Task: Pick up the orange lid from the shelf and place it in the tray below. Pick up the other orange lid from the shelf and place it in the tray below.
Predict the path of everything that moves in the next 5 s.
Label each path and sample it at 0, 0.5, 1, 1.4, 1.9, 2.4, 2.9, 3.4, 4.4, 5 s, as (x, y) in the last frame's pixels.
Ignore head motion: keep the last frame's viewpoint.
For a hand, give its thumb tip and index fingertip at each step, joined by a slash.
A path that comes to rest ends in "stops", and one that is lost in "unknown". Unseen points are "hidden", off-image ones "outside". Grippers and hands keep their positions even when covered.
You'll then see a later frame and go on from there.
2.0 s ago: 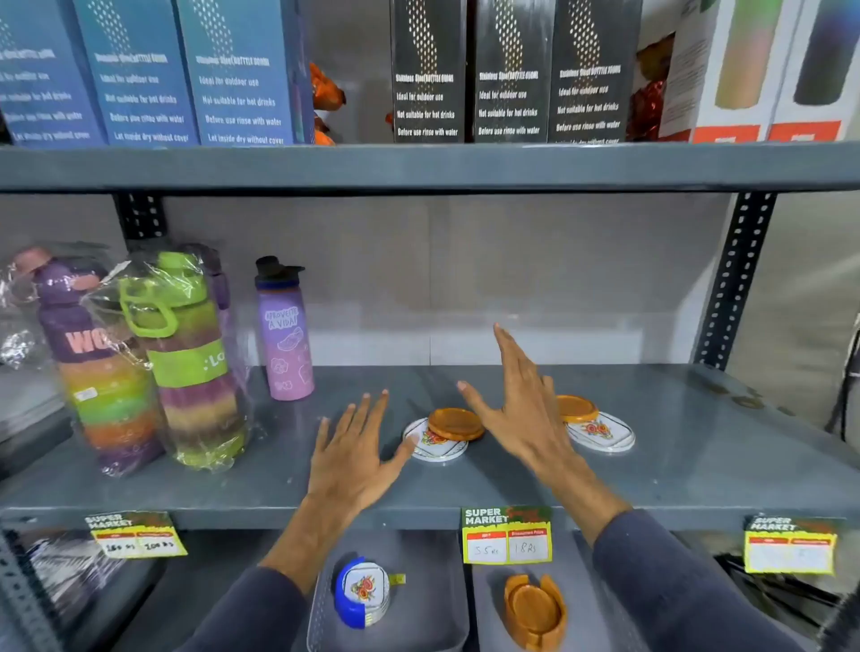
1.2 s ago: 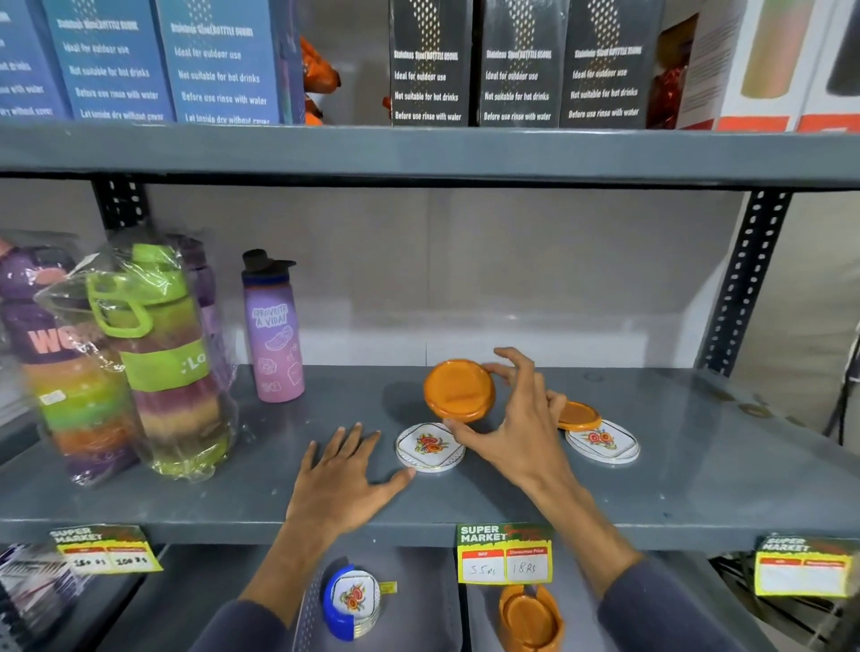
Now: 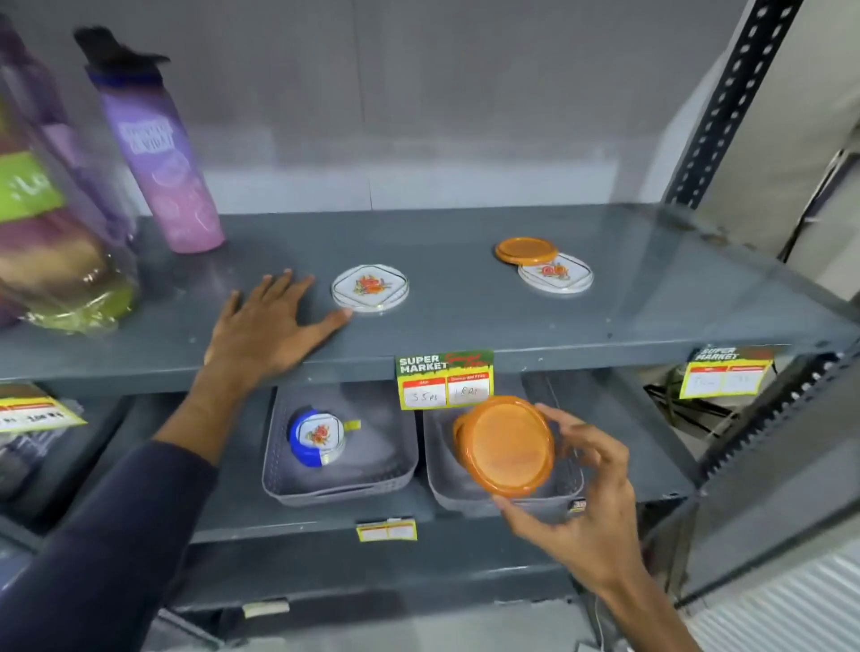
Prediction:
orange round lid: (508, 446) (488, 437) (479, 433) (479, 433) (479, 433) (479, 433) (479, 433) (479, 433) (479, 433) hidden
orange round lid: (525, 250) (525, 250) (525, 250) (525, 250) (525, 250) (524, 247) (520, 221) (503, 106) (410, 465) (483, 432)
right hand: (494, 499)/(559, 422) (477, 463)/(492, 438) (472, 456)/(482, 425) (484, 424)/(489, 403) (557, 325)/(576, 299) (499, 256)/(555, 198) (498, 249)/(555, 189) (471, 229)/(634, 119) (407, 513)/(432, 463) (477, 463)/(482, 435)

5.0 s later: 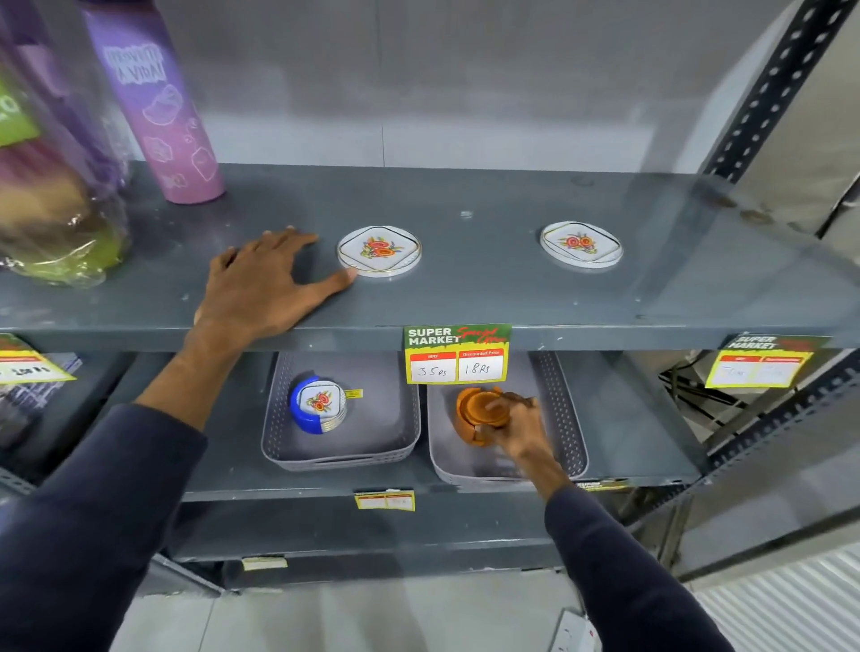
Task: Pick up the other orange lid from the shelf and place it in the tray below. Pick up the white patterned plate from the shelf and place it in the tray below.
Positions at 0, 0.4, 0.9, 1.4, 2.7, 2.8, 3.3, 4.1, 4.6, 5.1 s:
white floral patterned plate: (580, 243) (580, 243) (580, 243) (582, 242) (441, 308) (383, 390) (350, 414) (323, 398) (318, 402) (314, 406)
right hand: (479, 440)/(487, 412) (479, 433)/(486, 401) (558, 370)/(567, 361) (548, 257)/(614, 201) (399, 426)/(494, 291) (352, 486)/(407, 368) (331, 444)/(355, 405) (309, 411)/(330, 391) (300, 432)/(327, 380) (278, 439)/(294, 393)

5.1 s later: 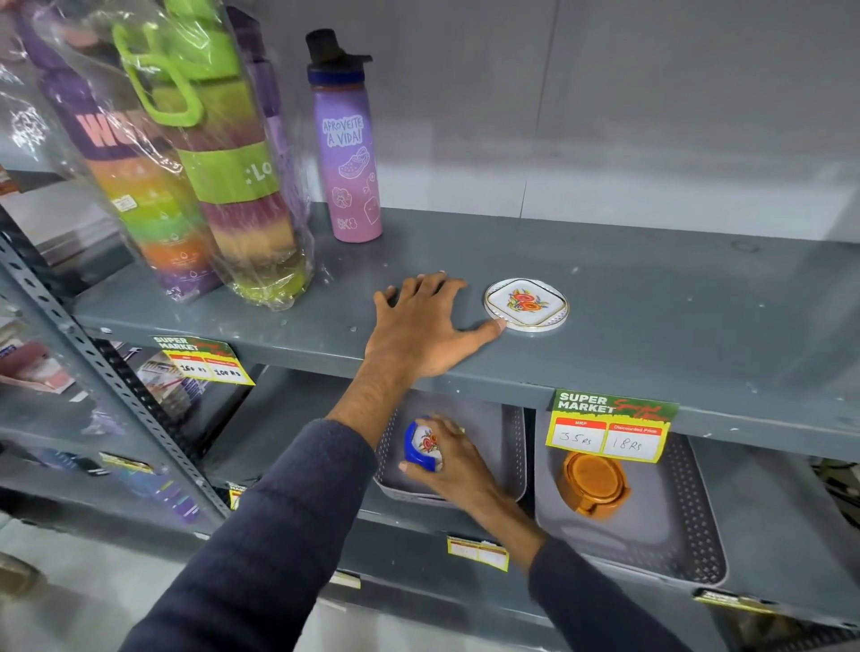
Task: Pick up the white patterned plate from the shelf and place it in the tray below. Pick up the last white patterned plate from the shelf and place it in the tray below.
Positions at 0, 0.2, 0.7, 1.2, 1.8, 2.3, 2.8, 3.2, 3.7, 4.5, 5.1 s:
white floral patterned plate: (525, 304) (525, 304) (519, 301) (521, 305) (554, 284) (521, 391) (460, 469) (452, 434) (433, 433) (433, 448) (440, 451)
left hand: (500, 324)/(464, 284) (499, 324)/(463, 284) (499, 323)/(464, 286) (500, 324)/(463, 284) (493, 335)/(463, 293) (473, 327)/(448, 279) (500, 322)/(463, 285) stops
right hand: (397, 470)/(413, 426) (432, 422)/(436, 411) (481, 309)/(548, 254) (496, 324)/(542, 252) (505, 363)/(644, 201) (477, 487)/(585, 322) (439, 499)/(468, 449) (444, 468)/(463, 426) (399, 458)/(451, 413) (412, 475)/(438, 427) (445, 440)/(479, 405)

